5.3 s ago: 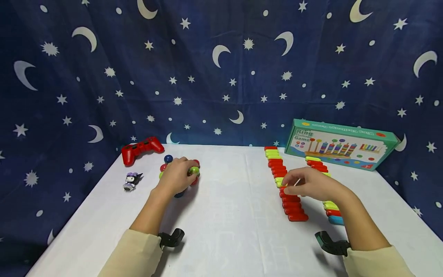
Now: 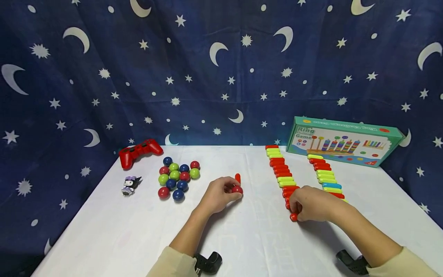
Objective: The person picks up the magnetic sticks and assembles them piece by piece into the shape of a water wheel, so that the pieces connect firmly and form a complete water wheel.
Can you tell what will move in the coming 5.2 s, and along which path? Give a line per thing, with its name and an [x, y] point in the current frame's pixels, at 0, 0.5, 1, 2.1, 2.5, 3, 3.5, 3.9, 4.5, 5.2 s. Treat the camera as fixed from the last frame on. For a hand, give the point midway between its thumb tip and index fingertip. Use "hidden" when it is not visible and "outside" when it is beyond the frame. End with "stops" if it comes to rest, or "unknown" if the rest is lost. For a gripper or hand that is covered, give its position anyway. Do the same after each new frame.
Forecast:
red magnetic stick: [295, 217] [271, 194] [246, 187] [246, 183] [246, 182] [245, 182] [245, 182] [245, 182] [240, 181] hidden
red magnetic stick: [288, 205] [288, 205] [288, 205] [288, 205] [290, 205] [286, 210] [252, 192] [249, 191] [249, 186] [248, 182]
right hand: [297, 220] [271, 201] [249, 191] [263, 185] [297, 207] [288, 214] [255, 196] [252, 193] [252, 189] [289, 197]

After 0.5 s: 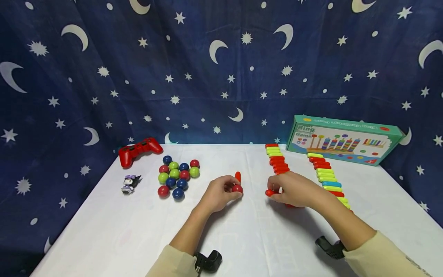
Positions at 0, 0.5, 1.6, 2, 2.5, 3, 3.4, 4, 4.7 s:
red magnetic stick: [271, 192] [246, 186] [246, 182] [246, 181] [245, 181] [245, 181] [245, 181] [240, 180] hidden
red magnetic stick: [291, 205] [291, 205] [291, 205] [290, 204] [286, 208] [252, 191] [249, 189] [249, 185] [248, 181]
right hand: [271, 200] [249, 190] [263, 184] [296, 206] [288, 212] [255, 194] [252, 192] [252, 187] [289, 196]

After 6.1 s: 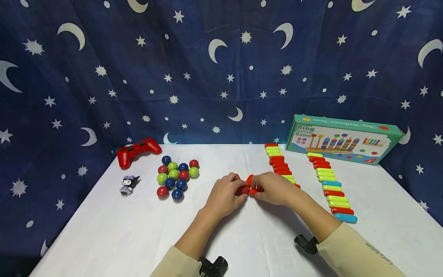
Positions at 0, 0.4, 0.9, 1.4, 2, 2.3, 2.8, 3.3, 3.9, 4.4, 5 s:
red magnetic stick: hidden hidden hidden [237, 212] [242, 210] [243, 210] [250, 208] [255, 204] stops
red magnetic stick: [254, 192] [253, 187] [251, 183] [247, 180] [245, 179] [244, 178] [239, 177] hidden hidden hidden hidden
red magnetic stick: [288, 193] [288, 193] [288, 193] [288, 193] [276, 196] [258, 188] [253, 184] [249, 181] stops
red magnetic stick: hidden hidden hidden hidden hidden hidden hidden [287, 190] [256, 189] [255, 191] [259, 190]
right hand: [255, 196] [255, 189] [253, 185] [273, 184] [279, 201] [261, 192] [264, 183] [289, 194] [258, 194] [256, 194] [271, 185]

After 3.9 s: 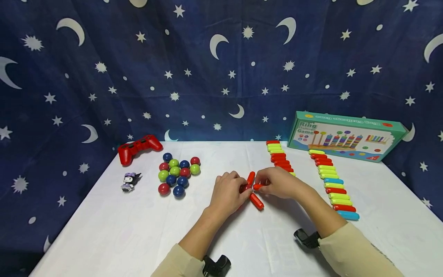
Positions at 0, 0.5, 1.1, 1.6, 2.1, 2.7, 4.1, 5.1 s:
red magnetic stick: hidden hidden hidden hidden [239, 198] [242, 199] [241, 200] [250, 202]
red magnetic stick: [251, 178] [251, 178] [252, 177] [252, 177] hidden hidden hidden [242, 173]
blue magnetic ball: [182, 182] [182, 182] [182, 182] [182, 182] [182, 182] [185, 183] [218, 190] [224, 205]
blue magnetic ball: [179, 191] [179, 191] [179, 191] [179, 191] [179, 191] [179, 191] [179, 191] [210, 185]
left hand: [250, 190] [250, 189] [250, 187] [250, 187] [239, 178] [185, 177] [196, 177] [213, 186]
right hand: [260, 191] [258, 191] [273, 183] [276, 183] [246, 186] stops

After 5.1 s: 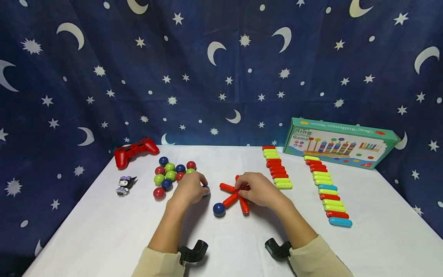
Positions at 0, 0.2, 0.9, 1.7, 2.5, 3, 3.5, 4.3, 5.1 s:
red magnetic stick: [230, 200] [231, 200] [231, 200] [233, 200] [239, 201] [247, 202] [251, 202] [254, 203] [251, 200]
red magnetic stick: [227, 189] [228, 188] [227, 187] [226, 188] [229, 191] [233, 197] [235, 200] stops
red magnetic stick: [237, 178] [237, 178] [237, 177] [234, 177] [232, 180] [229, 186] [228, 189] [225, 189] [229, 188]
blue magnetic ball: [219, 209] [219, 209] [219, 209] [222, 212] [237, 214] [254, 215] [261, 212] stops
blue magnetic ball: [206, 189] [208, 187] [215, 187] [214, 185] [215, 193] [222, 206] [228, 212] stops
green magnetic ball: [190, 171] [190, 171] [190, 171] [190, 171] [193, 171] [201, 177] [214, 187] stops
left hand: [209, 190] [210, 187] [217, 188] [216, 184] [196, 168] [204, 178] [218, 187] [220, 187] [177, 165]
right hand: [239, 193] [238, 193] [238, 194] [238, 193] [239, 189] [240, 190] [237, 189] [228, 189] [242, 188]

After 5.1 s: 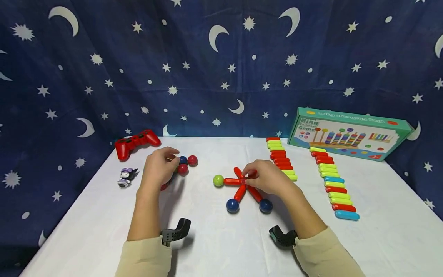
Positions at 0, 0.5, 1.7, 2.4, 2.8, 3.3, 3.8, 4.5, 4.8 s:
red magnetic stick: hidden hidden [243, 166] hidden hidden [243, 169] [242, 167] [235, 172] [234, 173]
red magnetic stick: [239, 193] [239, 194] [249, 196] [249, 196] [249, 196] [249, 195] [249, 196] [257, 197] hidden
red magnetic stick: [232, 182] [232, 182] [235, 190] [234, 191] [234, 191] [234, 190] [234, 191] [241, 195] [242, 195]
red magnetic stick: [238, 172] [239, 173] [232, 180] [229, 179] [229, 178] [232, 179] [232, 179] [231, 185] [232, 187]
blue magnetic ball: [266, 206] [266, 206] hidden hidden hidden [274, 195] hidden hidden hidden
blue magnetic ball: [233, 205] [233, 206] [254, 211] [253, 211] [254, 211] [254, 211] [254, 211] [268, 203] [269, 202]
green magnetic ball: [218, 181] [219, 181] [223, 198] [222, 198] [223, 200] [223, 199] [223, 199] [236, 208] [238, 209]
red magnetic ball: [163, 186] [160, 188] [218, 167] [220, 174] [220, 174] [219, 175] [219, 175] [218, 188] [218, 190]
red magnetic ball: [183, 169] [183, 169] [183, 169] [183, 169] [183, 169] [183, 169] [194, 170] [204, 174] [206, 175]
left hand: [178, 158] [164, 185] [221, 167] [224, 173] [221, 171] [187, 157] [196, 168] [206, 173] [208, 174]
right hand: [245, 181] [246, 183] [243, 184] [231, 181] [232, 179] [244, 180] [242, 183] [243, 186] [241, 183]

